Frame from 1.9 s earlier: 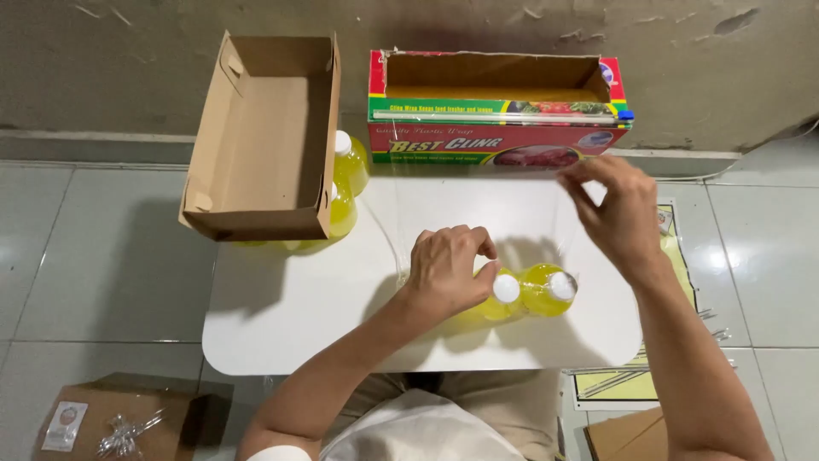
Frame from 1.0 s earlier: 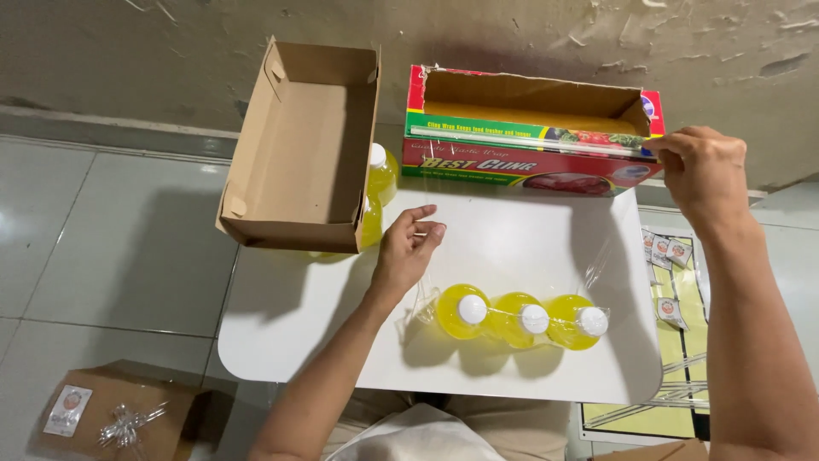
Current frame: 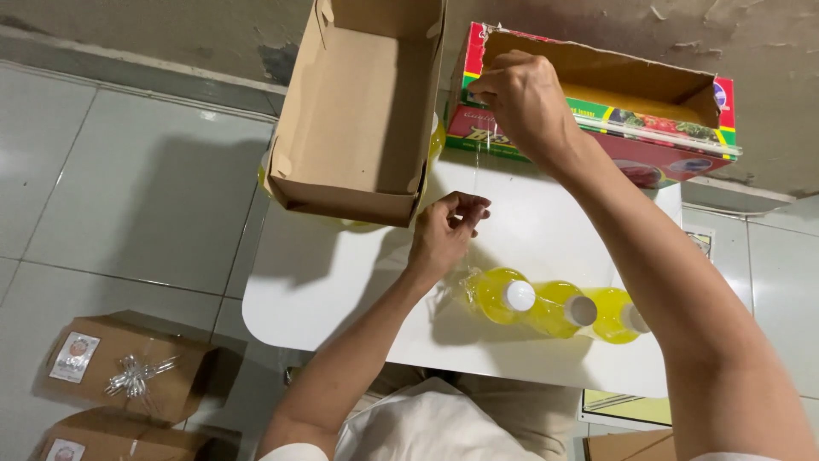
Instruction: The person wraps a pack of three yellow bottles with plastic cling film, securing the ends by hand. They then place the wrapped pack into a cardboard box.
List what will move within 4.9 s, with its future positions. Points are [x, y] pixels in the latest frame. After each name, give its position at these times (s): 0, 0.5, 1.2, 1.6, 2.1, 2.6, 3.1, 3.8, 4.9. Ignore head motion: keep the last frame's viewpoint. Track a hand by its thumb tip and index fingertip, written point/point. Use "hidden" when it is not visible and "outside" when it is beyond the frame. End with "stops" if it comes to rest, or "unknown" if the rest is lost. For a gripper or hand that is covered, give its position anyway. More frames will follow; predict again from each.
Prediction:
sheet of clear cling film: [557, 241] [559, 235] [574, 220] [569, 220] [579, 227] [585, 232] [603, 264] [603, 284] [575, 344]
blue slide cutter: [541, 109] [479, 95] stops
left hand: [483, 207]/[487, 206] [495, 202]/[476, 174] [509, 124]/[507, 124] [501, 122]/[506, 124] [504, 125]/[510, 124] [516, 134]/[526, 136] [518, 215]/[524, 194] [510, 260]/[518, 248] [476, 369]/[477, 357]
right hand: [487, 86]/[483, 102] [647, 118]/[653, 129] [698, 161]/[685, 169] [688, 158]/[684, 160] [732, 171]/[722, 182] [767, 198]/[760, 204] [801, 270]/[790, 268] [801, 294]/[794, 295] [774, 419]/[725, 398]

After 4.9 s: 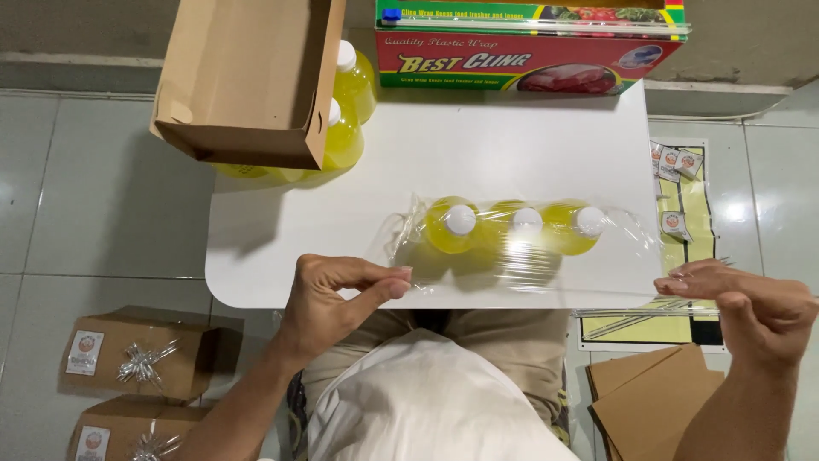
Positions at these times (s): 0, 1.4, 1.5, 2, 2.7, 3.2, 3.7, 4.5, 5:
pack of three yellow bottles: [513, 227] [513, 227] [513, 227] [513, 227] [513, 227] [513, 227] [513, 227] [485, 230] [472, 229]
sheet of clear cling film: [525, 259] [512, 243] [512, 243] [510, 232] [513, 229] [512, 230] [510, 232] [490, 229] [479, 227]
left hand: [405, 288]/[406, 277] [392, 262]/[391, 252] [393, 260]/[391, 249] [397, 239]/[393, 232] [410, 228]/[406, 224] [395, 204]/[393, 202] [540, 265]/[529, 209] [567, 264]/[565, 209] [558, 267]/[556, 214]
right hand: [724, 297]/[682, 289] [617, 271]/[615, 263] [616, 266]/[614, 258] [610, 251]/[609, 244] [603, 236]/[599, 223] [588, 235]/[605, 197] [621, 226]/[613, 201] [573, 213]/[565, 211] [569, 224]/[563, 199]

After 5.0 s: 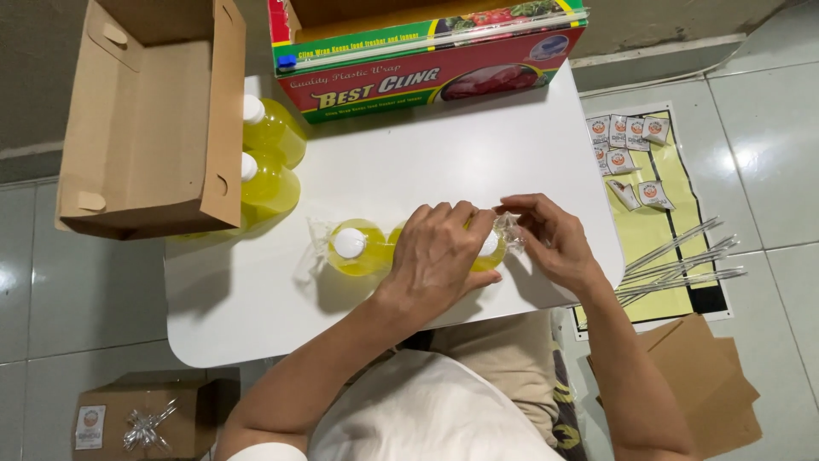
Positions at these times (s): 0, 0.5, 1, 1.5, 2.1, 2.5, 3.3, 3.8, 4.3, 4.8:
pack of three yellow bottles: [417, 247] [415, 246] [414, 248] [414, 249] [415, 248] [415, 248] [421, 229] stops
sheet of clear cling film: [417, 247] [415, 246] [414, 248] [414, 249] [415, 248] [415, 248] [421, 229] stops
left hand: [500, 274]/[486, 222] [501, 270]/[488, 220] [496, 269]/[484, 221] [499, 267]/[485, 222] [503, 267]/[485, 222] [499, 267]/[482, 225] [471, 270]/[487, 229] [486, 289]/[522, 187] [499, 292]/[495, 224] [513, 291]/[499, 223]
right hand: [507, 227]/[497, 203] [497, 227]/[491, 222] [516, 230]/[523, 211] [508, 246]/[504, 243] [508, 245]/[510, 244] [530, 247]/[527, 249] [538, 244]/[528, 223] [506, 258]/[502, 241] [513, 249]/[511, 239] [509, 248]/[509, 232]

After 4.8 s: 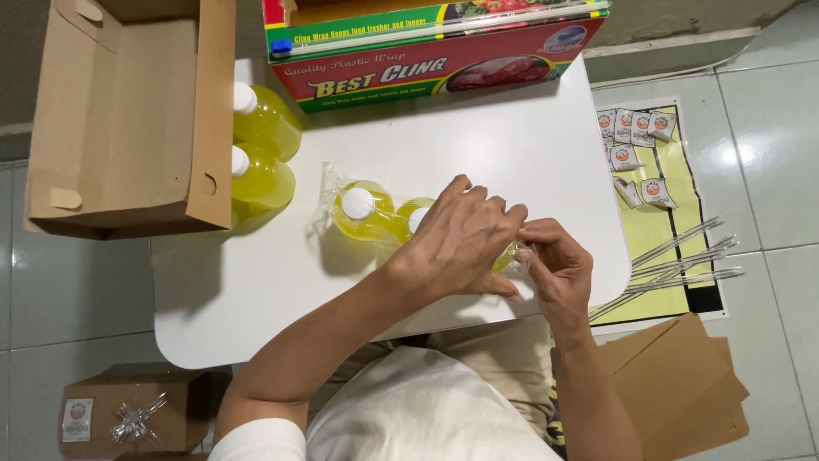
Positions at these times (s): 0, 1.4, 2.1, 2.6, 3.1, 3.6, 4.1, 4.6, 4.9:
left hand: [520, 298]/[507, 226] [513, 288]/[510, 227] [510, 287]/[508, 230] [506, 286]/[515, 235] [506, 292]/[523, 220] [512, 293]/[518, 223] [507, 292]/[519, 220] [508, 288]/[518, 225] [508, 289]/[522, 226]
right hand: [515, 251]/[516, 235] [540, 225]/[533, 226] [516, 243]/[520, 209] [499, 258]/[514, 267] [524, 259]/[527, 247] [527, 250]/[526, 254] [538, 290]/[546, 260] [522, 265]/[521, 267] [545, 263]/[540, 269]

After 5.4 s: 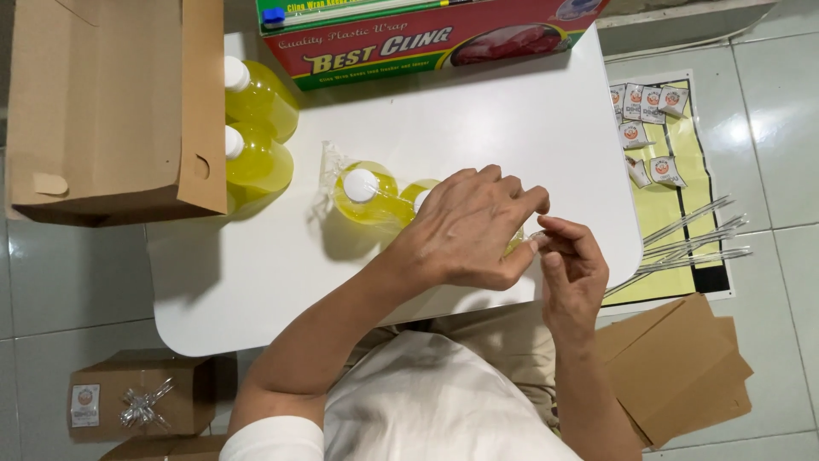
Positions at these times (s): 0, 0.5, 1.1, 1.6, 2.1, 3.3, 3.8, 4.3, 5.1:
pack of three yellow bottles: [426, 210] [423, 213] [423, 212] [422, 212] [422, 212] [407, 207] stops
sheet of clear cling film: [426, 210] [423, 212] [423, 211] [423, 212] [424, 211] [412, 207] stops
left hand: [529, 248]/[530, 218] [513, 248]/[521, 229] [536, 228]/[521, 226] [531, 227]/[520, 221] [529, 219]/[519, 215] [510, 190]/[503, 183] [507, 192]/[510, 182] [515, 186]/[508, 170] [509, 180]/[494, 183]
right hand: [548, 250]/[548, 223] [521, 246]/[531, 246] [536, 239]/[536, 234] [556, 229]/[538, 226] [548, 208]/[536, 218] [547, 179]/[530, 188] [506, 170]/[501, 183] [486, 156]/[485, 165] [499, 193]/[504, 198]

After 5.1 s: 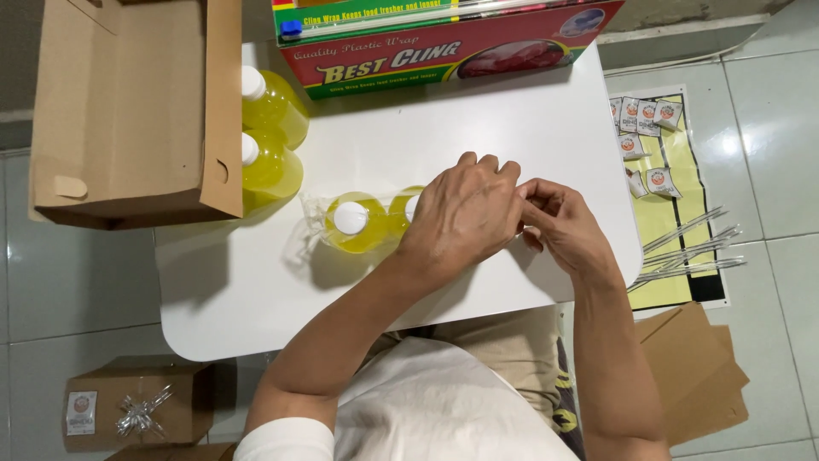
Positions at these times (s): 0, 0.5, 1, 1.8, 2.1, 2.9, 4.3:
pack of three yellow bottles: [418, 216] [418, 216] [419, 215] [418, 214] [417, 212] [419, 218] [451, 222]
sheet of clear cling film: [418, 216] [420, 216] [420, 215] [422, 215] [423, 212] [412, 219] [450, 222]
left hand: [518, 187]/[503, 190] [511, 190]/[496, 202] [507, 187]/[494, 207] [506, 191]/[497, 200] [508, 196]/[500, 204] [512, 172]/[521, 116] [377, 223]/[379, 183]
right hand: [507, 199]/[511, 205] [531, 202]/[533, 204] [526, 210]/[530, 206] [506, 192]/[512, 199] [502, 190]/[506, 183] [493, 228]/[496, 197] [374, 229]/[345, 207]

